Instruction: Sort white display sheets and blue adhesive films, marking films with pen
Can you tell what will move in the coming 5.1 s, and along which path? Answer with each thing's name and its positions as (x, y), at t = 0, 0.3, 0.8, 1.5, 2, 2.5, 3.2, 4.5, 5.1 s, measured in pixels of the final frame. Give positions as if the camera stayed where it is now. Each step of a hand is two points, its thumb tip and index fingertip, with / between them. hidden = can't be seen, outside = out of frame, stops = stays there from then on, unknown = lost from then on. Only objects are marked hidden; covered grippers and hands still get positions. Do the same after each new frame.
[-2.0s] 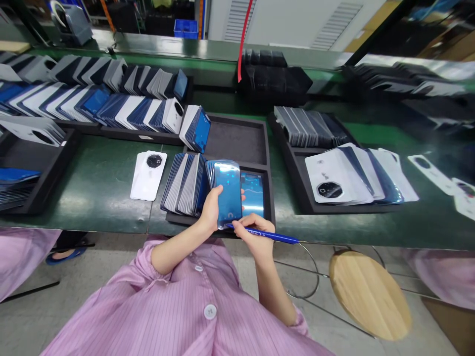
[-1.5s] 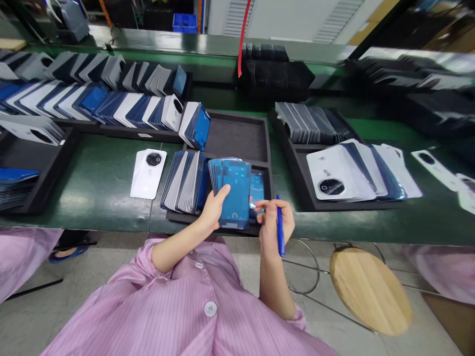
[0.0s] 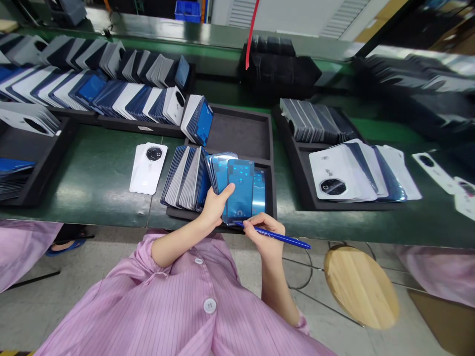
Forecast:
blue pen: (275, 235) (294, 235) (313, 209) (271, 232) (275, 229) (289, 212) (273, 234) (304, 227) (272, 236)
stack of blue-filmed phone panels: (219, 175) (218, 176) (226, 186) (227, 187) (228, 187) (223, 185) (228, 186) (222, 185) (229, 187)
blue-filmed phone panel: (240, 191) (240, 194) (270, 192) (255, 190) (255, 190) hidden hidden hidden hidden
blue-filmed phone panel: hidden hidden (229, 187) (231, 188) (231, 188) (258, 192) (256, 190) hidden hidden
blue-filmed phone panel: hidden hidden hidden hidden hidden (226, 185) (230, 187) (258, 194) (258, 194)
left hand: (238, 183)/(233, 181) (239, 183)/(234, 181) (225, 173)/(242, 184) (225, 184)/(244, 186) (226, 183)/(243, 186) (238, 180)/(236, 181) (222, 179)/(244, 183) (223, 174)/(238, 182) (224, 184)/(244, 189)
right hand: (241, 220)/(248, 229) (278, 209)/(268, 209) (276, 185)/(290, 191) (237, 224)/(246, 230) (247, 217)/(250, 220) (264, 199)/(282, 205) (240, 222)/(247, 224) (300, 204)/(291, 197) (243, 222)/(250, 230)

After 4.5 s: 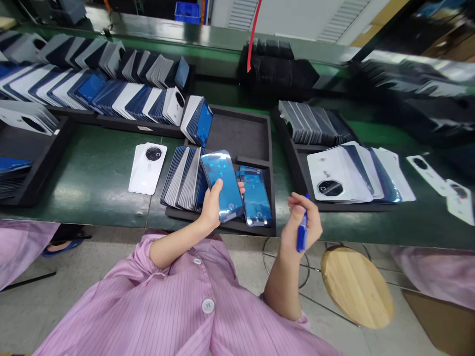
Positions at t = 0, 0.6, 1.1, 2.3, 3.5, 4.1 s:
blue pen: (303, 227) (271, 236) (284, 233) (270, 239) (264, 243) (265, 243)
blue-filmed phone panel: (224, 185) (230, 187) (231, 188) (264, 195) stops
left hand: (223, 174)/(237, 182) (224, 185)/(243, 189) (226, 182)/(243, 189) (218, 180)/(248, 186) (218, 181)/(246, 183) (218, 179)/(244, 182)
right hand: (298, 205)/(290, 197) (242, 222)/(249, 230) (263, 217)/(260, 217) (242, 224)/(248, 231) (239, 227)/(242, 226) (235, 226)/(241, 235)

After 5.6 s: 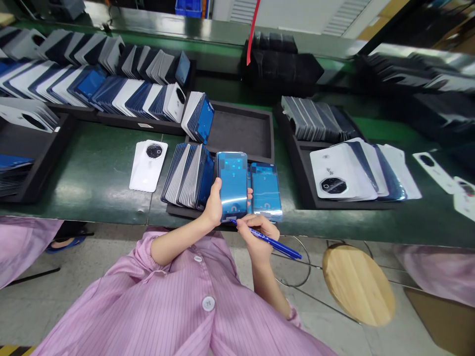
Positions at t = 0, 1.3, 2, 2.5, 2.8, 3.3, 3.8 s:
blue pen: (269, 240) (315, 223) (270, 240) (289, 239) (286, 232) (324, 246) (274, 240)
stack of blue-filmed phone panels: (232, 185) (226, 184) (232, 184) (233, 185) (229, 176) (228, 184) (232, 185)
blue-filmed phone panel: (234, 185) (264, 190) (264, 190) (264, 190) hidden hidden hidden
blue-filmed phone panel: hidden (227, 184) (233, 184) (234, 186) (253, 192) (263, 192) (263, 192)
left hand: (218, 177)/(249, 183) (217, 176)/(240, 181) (230, 183)/(245, 183) (233, 182)/(245, 185) (244, 190)/(240, 186) (236, 183)/(240, 186) (243, 186)/(246, 191)
right hand: (237, 219)/(245, 231) (309, 198)/(303, 193) (239, 222)/(244, 230) (265, 217)/(262, 219) (260, 207)/(278, 213) (311, 216)/(285, 210) (240, 219)/(250, 232)

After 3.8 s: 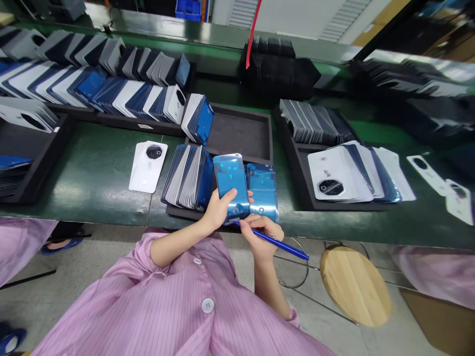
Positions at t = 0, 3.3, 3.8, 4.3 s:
blue pen: (273, 241) (104, 185) stops
stack of blue-filmed phone panels: (232, 186) hidden hidden (251, 175)

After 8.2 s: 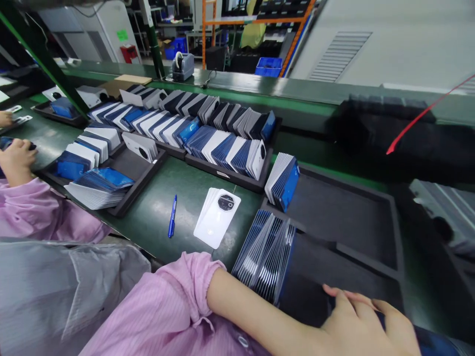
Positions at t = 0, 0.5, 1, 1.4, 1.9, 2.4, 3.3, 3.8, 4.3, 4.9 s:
stack of blue-filmed phone panels: hidden outside outside outside (446, 354) (365, 302) (415, 326) (345, 301) (331, 294) (309, 302)

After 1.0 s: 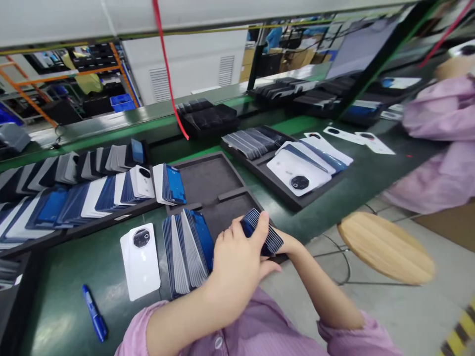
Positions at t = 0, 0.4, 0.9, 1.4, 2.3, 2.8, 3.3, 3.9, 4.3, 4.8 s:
stack of blue-filmed phone panels: (262, 231) (262, 224) (255, 223) (224, 233) (226, 230) (222, 241) (221, 241) (219, 259) (218, 250) (215, 251)
left hand: (275, 270)/(262, 214) (212, 245)/(220, 201) (180, 232)/(183, 201) (190, 220)/(192, 194) (239, 233)/(228, 190) (197, 211)/(192, 196) (180, 231)/(185, 213) (185, 233)/(184, 216) (189, 233)/(184, 217) (138, 231)/(127, 230)
right hand: (254, 261)/(235, 231) (258, 259)/(237, 225) (253, 233)/(235, 223) (222, 236)/(214, 242) (223, 263)/(218, 234) (215, 254)/(218, 248) (220, 218)/(214, 217) (206, 237)/(204, 244) (208, 228)/(199, 232) (224, 231)/(196, 224)

